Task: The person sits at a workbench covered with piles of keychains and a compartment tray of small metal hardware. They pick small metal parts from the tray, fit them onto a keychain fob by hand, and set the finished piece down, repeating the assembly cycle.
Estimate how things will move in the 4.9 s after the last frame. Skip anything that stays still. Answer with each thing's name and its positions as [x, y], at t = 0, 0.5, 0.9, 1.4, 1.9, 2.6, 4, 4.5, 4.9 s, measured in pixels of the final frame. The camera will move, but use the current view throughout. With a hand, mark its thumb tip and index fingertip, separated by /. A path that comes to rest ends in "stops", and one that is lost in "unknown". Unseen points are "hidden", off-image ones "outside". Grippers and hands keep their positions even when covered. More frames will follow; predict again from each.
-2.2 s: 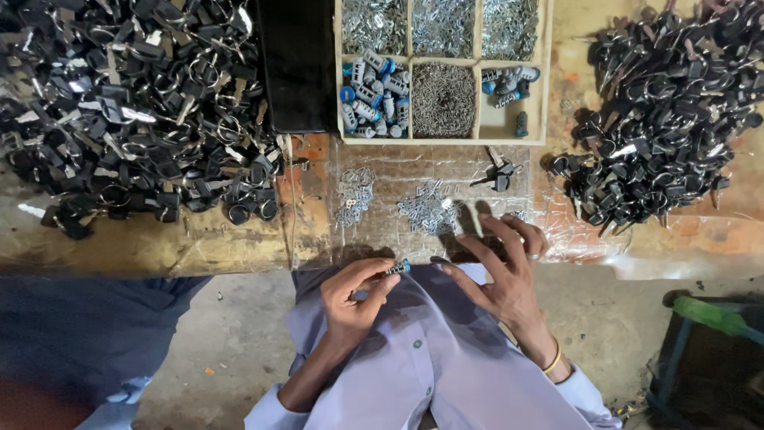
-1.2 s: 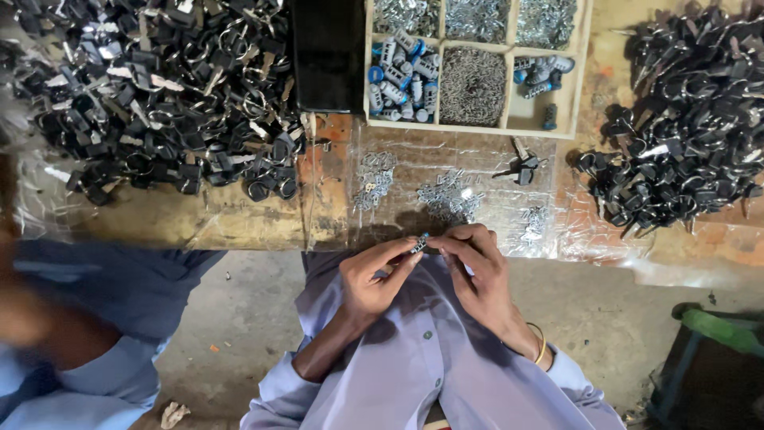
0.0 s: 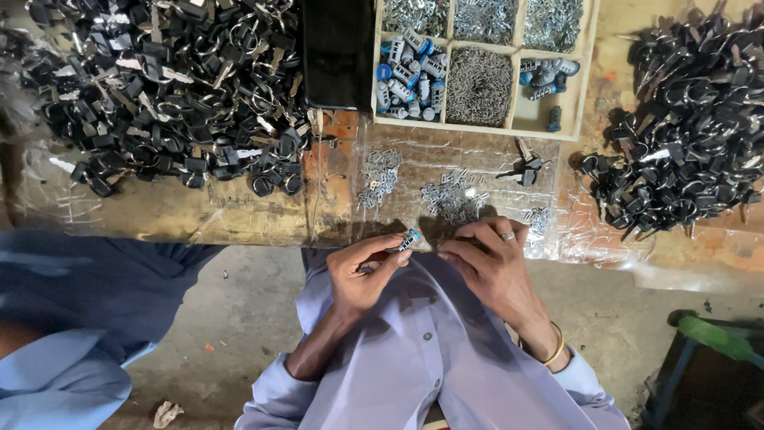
metal lock cylinder with blue cap: [408, 240] [411, 240] [383, 240] [387, 239] [398, 240] [380, 236] [412, 245] [422, 244] [426, 244]
left hand: [403, 254]/[398, 237] [405, 254]/[401, 237] [381, 254]/[374, 239] [384, 254]/[376, 238] [394, 253]/[388, 236] [376, 252]/[368, 237] [404, 260]/[400, 244] [415, 259]/[412, 242] [412, 259]/[414, 244]
right hand: [446, 259]/[444, 245] [425, 249]/[431, 242] [404, 244]/[398, 219] [422, 261]/[421, 248] [415, 246]/[411, 232] [407, 258]/[407, 238] [439, 262]/[437, 243] [438, 254]/[438, 244] [430, 259]/[440, 249]

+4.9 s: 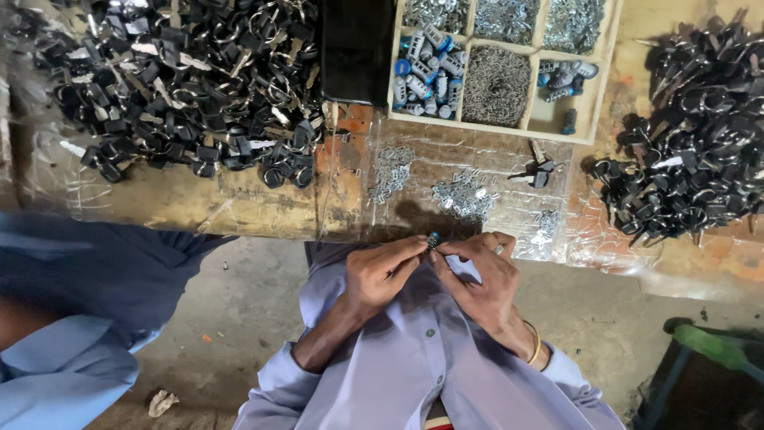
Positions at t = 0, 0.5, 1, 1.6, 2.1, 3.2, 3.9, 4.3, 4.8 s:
metal lock cylinder with blue cap: [432, 241] [440, 246] [440, 250] [433, 245] [438, 241] [427, 240] [506, 235] hidden hidden
black-headed keys on a ring: [538, 170] [538, 170] [538, 170] [538, 170] [538, 170] [474, 237] hidden hidden hidden
left hand: [418, 256]/[420, 241] [430, 261]/[429, 245] [431, 261]/[431, 247] [426, 260]/[423, 241] [424, 257]/[426, 245] [419, 243]/[423, 231] [445, 260]/[430, 234] [444, 256]/[436, 237] [449, 241]/[449, 226]
right hand: [436, 257]/[447, 247] [454, 263]/[466, 256] [463, 263]/[465, 247] [476, 268]/[479, 261] [438, 258]/[453, 242] [465, 246]/[466, 228] [559, 223]/[534, 215] [600, 89]/[606, 69] [611, 176]/[621, 164]

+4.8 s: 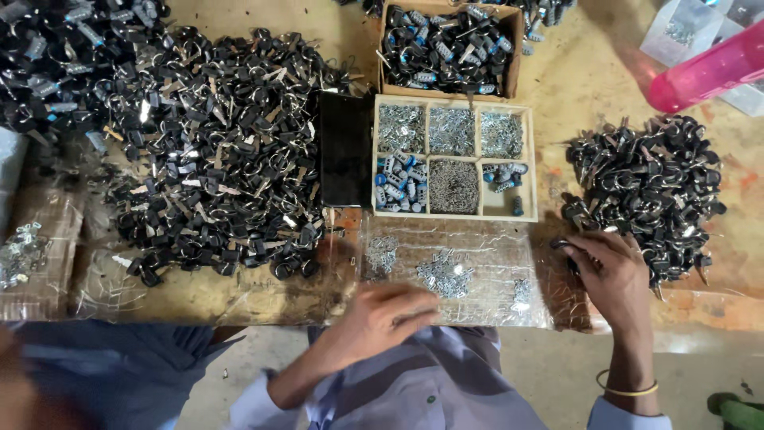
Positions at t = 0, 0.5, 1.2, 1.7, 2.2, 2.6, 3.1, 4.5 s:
black-headed keys on a ring: [566, 248] [554, 245] [512, 241] [510, 243] [510, 243] [510, 243] hidden hidden
metal lock cylinder with blue cap: hidden hidden hidden hidden [441, 168] [440, 185] [439, 198] [442, 204]
left hand: [437, 318]/[435, 304] [475, 209]/[481, 201] [521, 191]/[520, 193] [530, 183]/[536, 185] [443, 169]/[443, 160] [435, 198]/[438, 177] [439, 208]/[436, 188] [440, 211]/[436, 196]
right hand: [570, 249]/[575, 238] [550, 249]/[563, 252] [509, 245]/[515, 227] [549, 164]/[557, 146] [458, 201]/[461, 189] [465, 187]/[463, 176] [456, 199]/[452, 188] [456, 205]/[450, 197]

